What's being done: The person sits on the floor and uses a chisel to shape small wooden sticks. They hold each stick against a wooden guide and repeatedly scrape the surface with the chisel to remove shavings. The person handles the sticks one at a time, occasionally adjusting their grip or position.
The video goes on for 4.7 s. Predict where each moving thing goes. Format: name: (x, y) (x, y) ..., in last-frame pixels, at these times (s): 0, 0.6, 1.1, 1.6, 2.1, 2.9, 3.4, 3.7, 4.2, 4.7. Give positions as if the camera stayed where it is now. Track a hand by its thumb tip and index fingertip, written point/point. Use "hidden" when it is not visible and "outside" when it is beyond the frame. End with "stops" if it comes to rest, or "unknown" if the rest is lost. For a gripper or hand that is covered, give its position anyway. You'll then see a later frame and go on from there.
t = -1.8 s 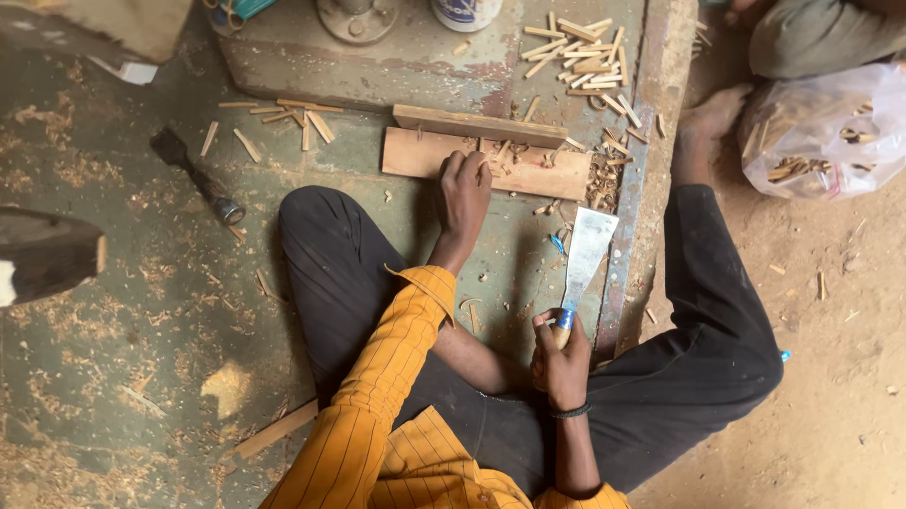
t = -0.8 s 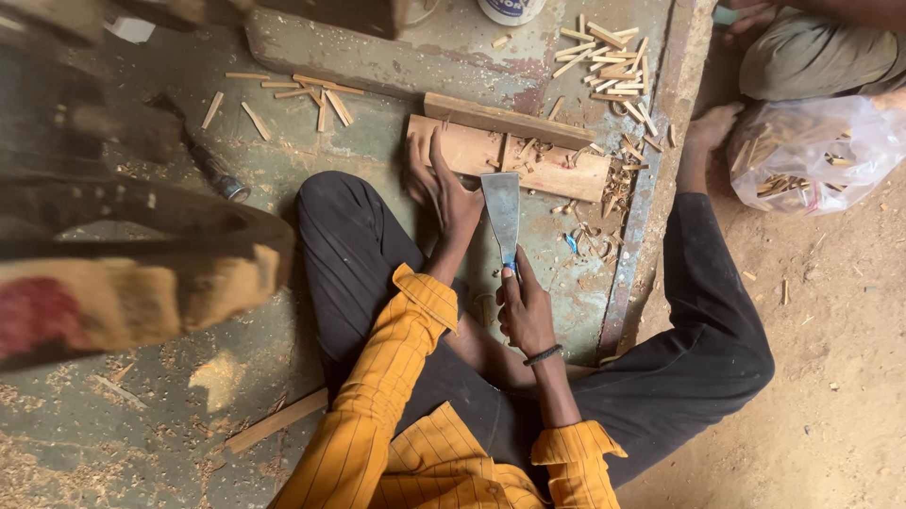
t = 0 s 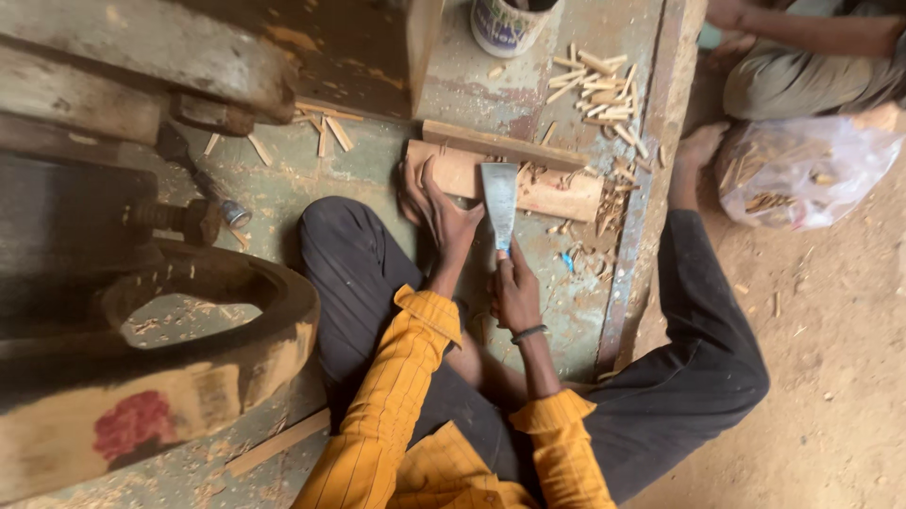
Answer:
wide-blade chisel with blue collar: (503, 240) (496, 270) (499, 245) (498, 231) (509, 262) (497, 231) (585, 333) (604, 331) (653, 364) (680, 364)
small pale wooden stick: (501, 172) (501, 172) (501, 172) (501, 172) (501, 172) hidden hidden (502, 208) (429, 189) hidden
left hand: (488, 201)/(430, 157) (486, 191)/(428, 158) (494, 190)/(432, 159) (489, 196)/(434, 158) (491, 189)/(433, 159) (490, 194)/(435, 158) (508, 192)/(510, 173) (493, 214)/(497, 201) (448, 201)/(441, 173) (366, 124)/(364, 103)
right hand: (501, 254)/(506, 229) (498, 290)/(510, 255) (498, 263)/(511, 232) (497, 247)/(513, 215) (510, 285)/(501, 282) (494, 238)/(492, 265) (563, 345)/(559, 362) (575, 341)/(574, 348) (622, 377)/(621, 380) (654, 374)/(649, 380)

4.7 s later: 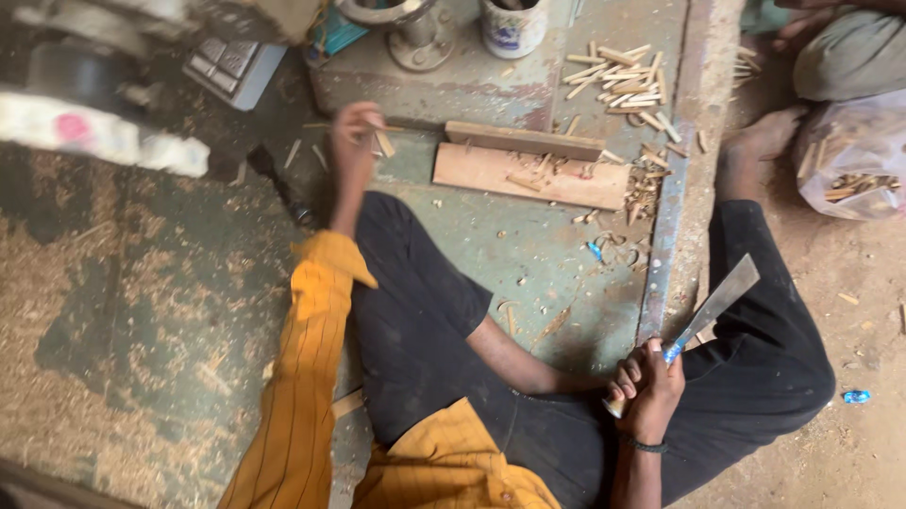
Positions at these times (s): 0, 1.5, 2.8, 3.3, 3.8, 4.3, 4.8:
wide-blade chisel with blue collar: (685, 335) (670, 331) (650, 321) (557, 270) (515, 244) (513, 244) (518, 216)
small wooden stick: hidden (624, 130) (531, 169) stops
left hand: (380, 119)/(378, 102) (630, 124)/(635, 100) (526, 187)/(523, 164) (517, 188)/(471, 147) (497, 174)/(452, 144) (505, 173)/(454, 145) (510, 172)/(455, 139)
right hand: (656, 345)/(652, 353) (646, 338)/(638, 341) (627, 331)/(622, 335) (548, 299)/(555, 291) (512, 258)/(512, 277) (509, 253)/(512, 275) (514, 220)/(512, 244)

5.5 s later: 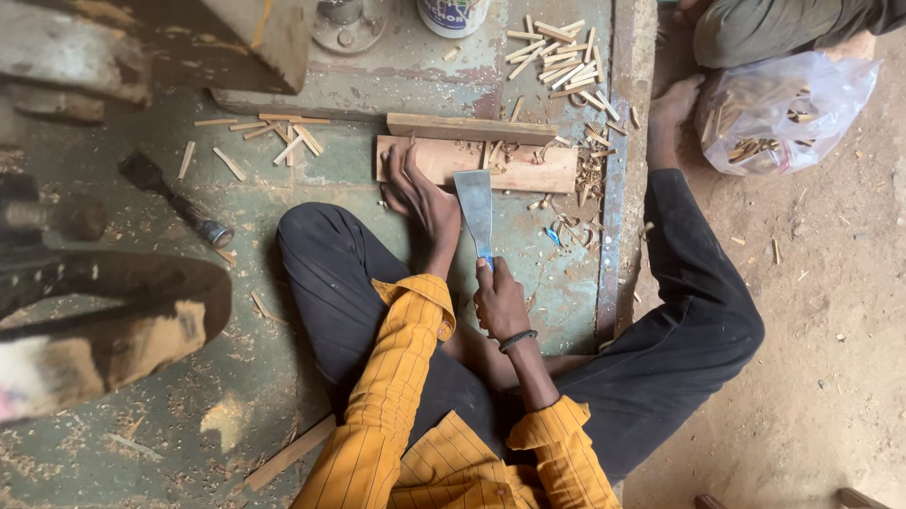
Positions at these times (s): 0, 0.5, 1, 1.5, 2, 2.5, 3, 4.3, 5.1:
wide-blade chisel with blue collar: (483, 246) (485, 216) (559, 281) (563, 293) (513, 264) (491, 245) (482, 215) (493, 229) (581, 300)
left hand: (430, 187)/(411, 146) (468, 179)/(412, 145) (485, 176)/(474, 156) (496, 180)/(488, 180) (481, 185)/(450, 165) (457, 175)/(430, 159) (470, 177)/(432, 160) (461, 176)/(434, 157) (495, 178)/(484, 147)
right hand: (480, 259)/(481, 277) (482, 226)/(482, 245) (558, 299)/(538, 313) (560, 310)/(543, 323) (515, 282)/(505, 301) (489, 260)/(491, 284) (479, 225)/(479, 250) (487, 244)/(494, 267) (575, 313)/(558, 329)

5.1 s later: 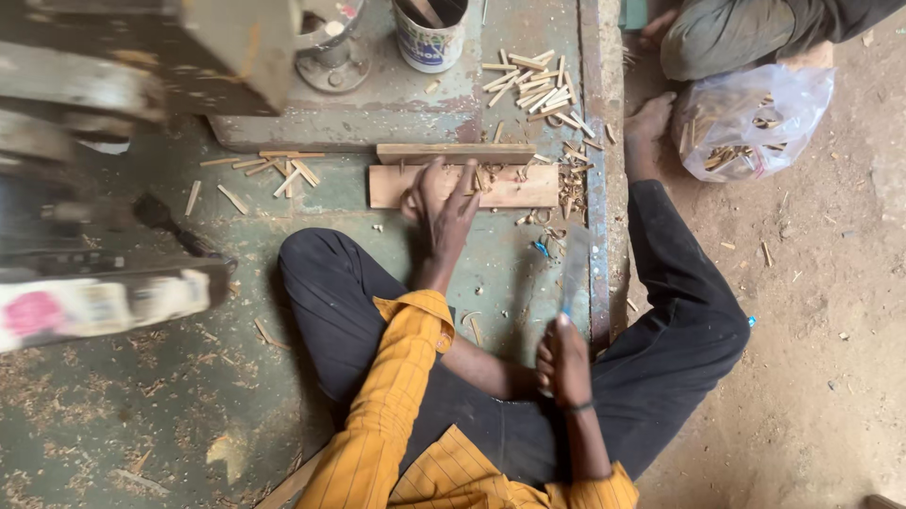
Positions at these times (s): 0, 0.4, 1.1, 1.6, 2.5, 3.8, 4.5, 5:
wide-blade chisel with blue collar: (568, 304) (587, 304) (588, 313) (610, 308) (574, 312) (568, 309) stops
small wooden stick: (476, 178) (453, 179) (268, 151) stops
left hand: (478, 195)/(464, 167) (450, 171)/(452, 162) (311, 146)/(287, 135) (544, 77)/(550, 65) (456, 189)/(453, 180) (471, 172)/(463, 168) (469, 208)/(472, 185) (467, 206)/(466, 184)
right hand: (563, 317)/(548, 334) (583, 317)/(563, 330) (581, 322)/(566, 335) (590, 324)/(588, 333) (555, 327)/(561, 338) (549, 328)/(554, 337) stops

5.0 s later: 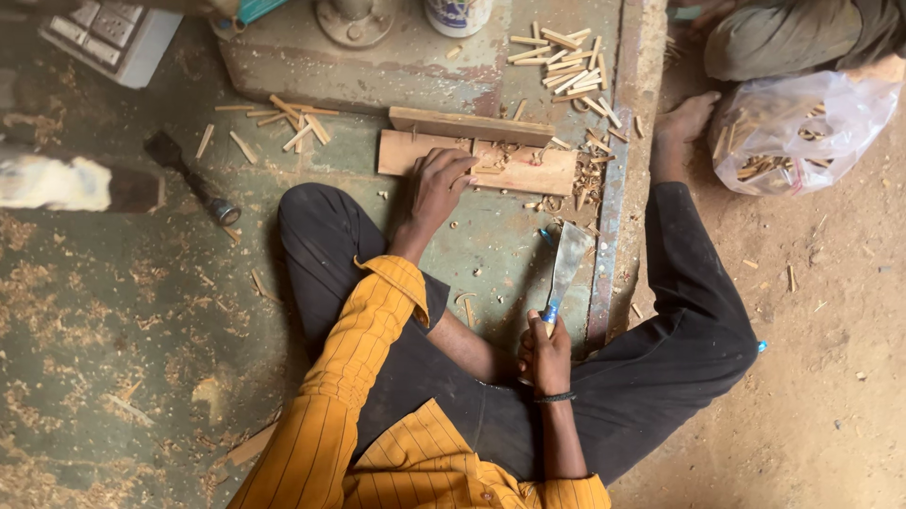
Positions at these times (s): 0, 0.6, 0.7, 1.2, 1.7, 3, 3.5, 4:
wide-blade chisel with blue collar: (556, 296) (464, 249) (460, 248) (455, 244) (467, 209) (467, 240) (460, 221) (493, 232)
left hand: (472, 180)/(474, 157) (417, 179)/(400, 134) (417, 178)/(393, 135) (417, 178)/(391, 138) (446, 176)/(391, 136) (447, 173)/(395, 138) (448, 165)/(396, 137) (456, 177)/(399, 146)
right hand: (533, 312)/(536, 324) (461, 268)/(462, 279) (457, 264)/(459, 276) (452, 257)/(454, 275) (464, 222)/(463, 246) (467, 248)/(461, 273) (457, 227)/(457, 259) (490, 245)/(481, 275)

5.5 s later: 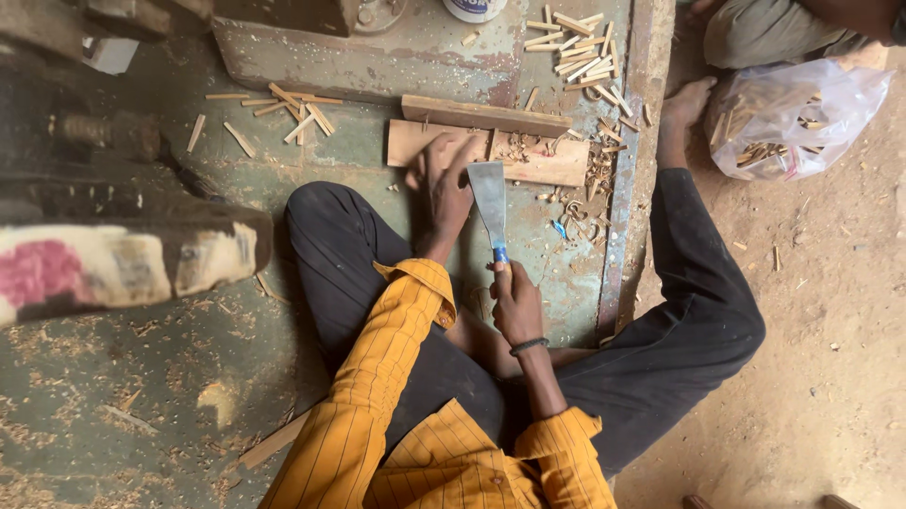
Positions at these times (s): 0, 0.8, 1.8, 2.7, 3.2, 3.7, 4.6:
wide-blade chisel with blue collar: (497, 238) (501, 232) (494, 219) (500, 207) (491, 205) (582, 286) (591, 276)
small wooden stick: (491, 144) (491, 144) (491, 144) hidden hidden (488, 144) (463, 144)
left hand: (466, 178)/(475, 142) (482, 167)/(442, 128) (472, 156)/(433, 123) (481, 159)/(432, 122) (479, 172)/(436, 141) (479, 161)/(472, 151) (466, 154)/(467, 144)
right hand: (499, 264)/(492, 270) (504, 258)/(500, 267) (495, 238)/(493, 255) (498, 224)/(499, 252) (490, 225)/(481, 247) (573, 312)/(556, 325) (571, 303)/(569, 316)

